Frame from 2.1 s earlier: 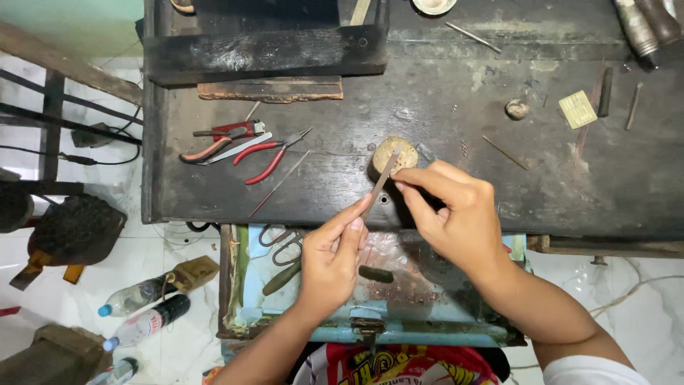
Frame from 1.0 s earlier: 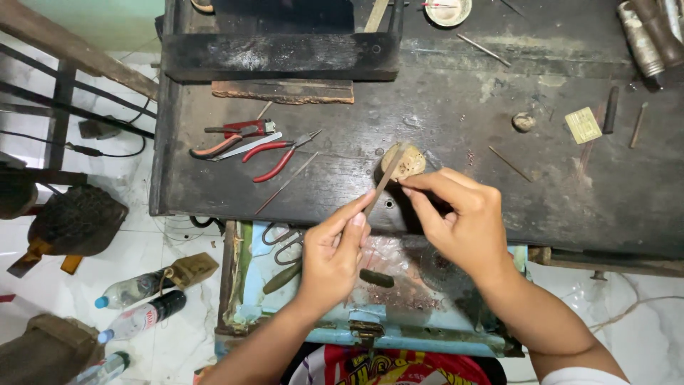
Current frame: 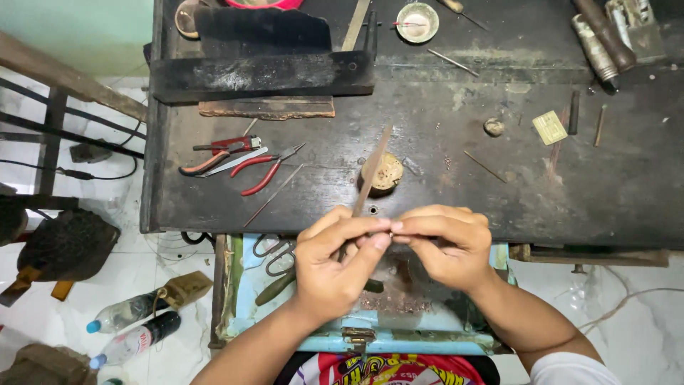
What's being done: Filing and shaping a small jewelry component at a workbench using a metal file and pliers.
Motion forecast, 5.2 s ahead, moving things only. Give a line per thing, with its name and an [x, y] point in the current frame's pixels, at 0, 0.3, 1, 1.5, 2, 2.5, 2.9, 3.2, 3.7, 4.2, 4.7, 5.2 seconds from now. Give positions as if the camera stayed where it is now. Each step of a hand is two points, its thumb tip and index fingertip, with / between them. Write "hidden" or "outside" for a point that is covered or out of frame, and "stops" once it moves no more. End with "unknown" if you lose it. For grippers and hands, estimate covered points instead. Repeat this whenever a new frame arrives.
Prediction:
flat metal file: [368, 182] [395, 196] [388, 194] [389, 188] [369, 191] [357, 210] [356, 220] [356, 218] [366, 202] [369, 192] [371, 193] [351, 208]
tiny metal jewelry piece: [391, 232] [410, 261] [408, 255] [405, 246] [394, 237] [383, 193] stops
slim red-handled tool: hidden hidden [416, 301] [419, 315] [419, 298] [481, 249] [482, 244] [483, 242] [484, 238] [483, 239] [485, 238] [481, 254]
left hand: [385, 237]/[388, 223] [400, 261]/[404, 251] [400, 257]/[404, 249] [398, 249]/[401, 243] [387, 239]/[391, 220] [338, 241]/[348, 212] [341, 246]/[350, 220] [338, 249]/[348, 224] [352, 234]/[361, 210] [356, 217]/[366, 192] [356, 221]/[368, 198] [340, 241]/[342, 212]
right hand: [399, 229]/[398, 230] [406, 253]/[407, 255] [405, 267]/[413, 253] [406, 262]/[417, 252] [396, 248]/[399, 234] [391, 196]/[384, 192] [389, 196]/[386, 192] [389, 192]/[383, 189] [390, 193]/[383, 188] [391, 190]/[381, 190] [390, 191]/[382, 190] [389, 197]/[390, 195]

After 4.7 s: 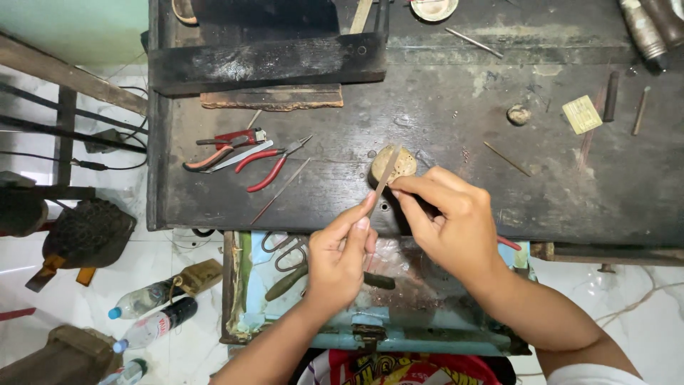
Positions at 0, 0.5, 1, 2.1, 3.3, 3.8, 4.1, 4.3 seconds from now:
flat metal file: [379, 189] [358, 205] [358, 216] [381, 174] [366, 164] [373, 174] [362, 172] [365, 175]
tiny metal jewelry piece: [389, 187] [392, 189] [394, 190] [397, 188] [391, 199] [381, 222] stops
slim red-handled tool: [506, 242] [500, 258] hidden hidden hidden hidden hidden hidden
left hand: [363, 219]/[376, 195] [346, 241]/[348, 210] [344, 252]/[352, 228] [365, 209]/[379, 186] [368, 199]/[372, 179] [373, 220]/[376, 212] [365, 217]/[370, 212] [372, 221]/[379, 215]
right hand: [400, 189]/[391, 188] [399, 195]/[400, 193] [402, 200]/[408, 202] [405, 191]/[401, 207] [404, 205]/[400, 220] [394, 225]/[387, 236] [392, 221]/[389, 218] [391, 221]/[393, 220]

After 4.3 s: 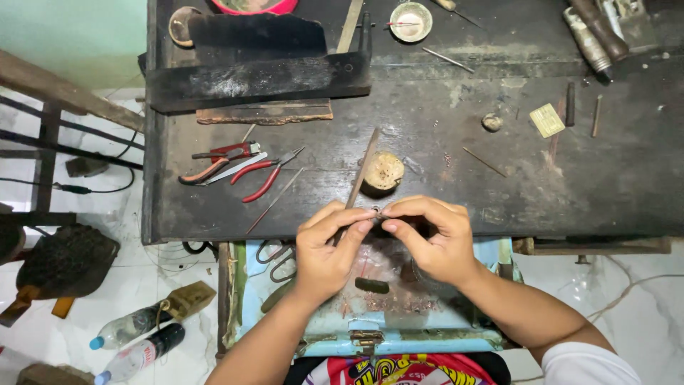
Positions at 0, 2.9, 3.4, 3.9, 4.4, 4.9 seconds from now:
flat metal file: [359, 179] [328, 187] stops
tiny metal jewelry piece: [379, 217] [458, 159] [458, 158] [457, 158] [383, 228] [375, 230]
left hand: [368, 220]/[374, 214] [252, 307]/[247, 314] unknown
right hand: [385, 219]/[387, 218] [468, 168]/[464, 160] [468, 168]/[463, 156] [471, 161]/[458, 159] [393, 226]/[385, 225] [382, 229]/[377, 229]

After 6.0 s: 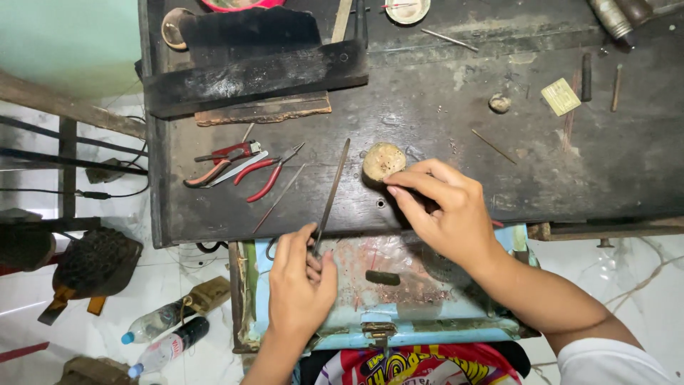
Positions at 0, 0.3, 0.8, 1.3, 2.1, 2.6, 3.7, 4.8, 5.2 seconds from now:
flat metal file: [331, 194] [337, 200] [360, 215] [357, 215] [365, 203] [371, 189] [360, 209] [367, 194] [372, 191]
left hand: [325, 255]/[316, 225] [327, 247]/[330, 228] [343, 250]/[348, 223] [338, 245]/[344, 222] [353, 239]/[357, 216] [359, 221]/[367, 200] [347, 244]/[352, 221] [351, 233]/[356, 209] [355, 223]/[362, 201]
right hand: [392, 187]/[387, 180] [392, 186]/[386, 177] [389, 187]/[382, 178] [390, 184]/[383, 177] [390, 186]/[381, 178] [390, 181]/[380, 182] [392, 186]/[415, 165] stops

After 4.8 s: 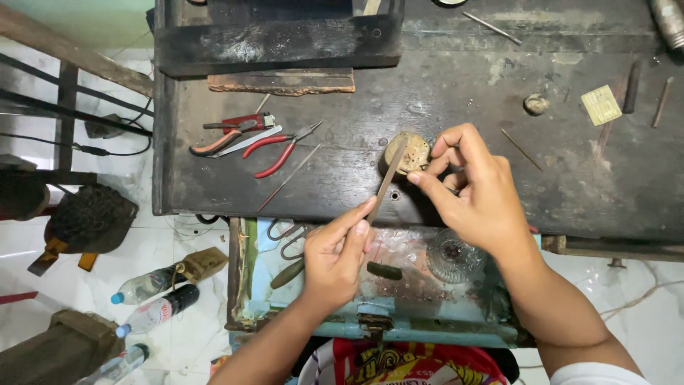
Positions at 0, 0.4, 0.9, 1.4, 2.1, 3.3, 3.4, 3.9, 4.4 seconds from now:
flat metal file: [384, 185] [389, 182] [411, 160] [431, 173] [423, 173] [362, 191] [358, 194] [372, 208] [387, 184]
tiny metal jewelry piece: [405, 174] [405, 174] [422, 226] [429, 240] [430, 233] [406, 187] [404, 181] stops
slim red-handled tool: [531, 229] [532, 226] [485, 263] [434, 304] [442, 300] hidden hidden [467, 275] [466, 275]
left hand: [365, 224]/[374, 200] [370, 215]/[381, 192] [418, 234]/[419, 219] [419, 241]/[428, 228] [427, 236]/[433, 220] [351, 232]/[352, 201] [348, 237]/[351, 212] [357, 243]/[364, 221] [368, 219]/[384, 203]
right hand: [413, 176]/[439, 159] [413, 176]/[439, 159] [421, 225]/[423, 221] [428, 244]/[425, 244] [435, 238]/[424, 237] [414, 197]/[412, 192] [413, 193]/[412, 187] [410, 185]/[411, 194] [412, 182]/[405, 195]

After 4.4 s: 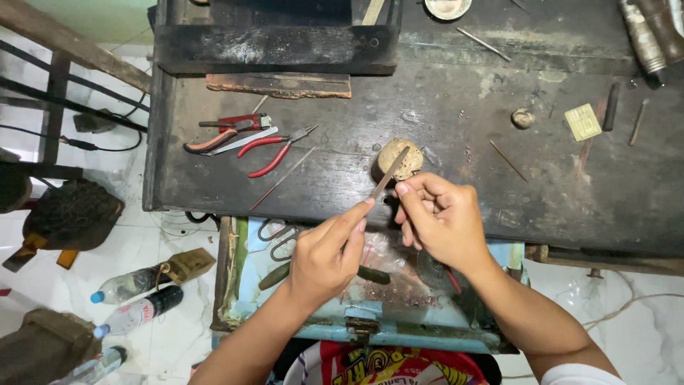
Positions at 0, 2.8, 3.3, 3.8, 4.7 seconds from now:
flat metal file: [379, 187] hidden hidden [309, 173] [307, 162]
tiny metal jewelry piece: [397, 182] [400, 212] [432, 189] [451, 151] [477, 99]
right hand: [404, 187]/[396, 199] [407, 226]/[411, 218] [431, 201]/[439, 201] [514, 138]/[516, 139] [475, 106]/[486, 114]

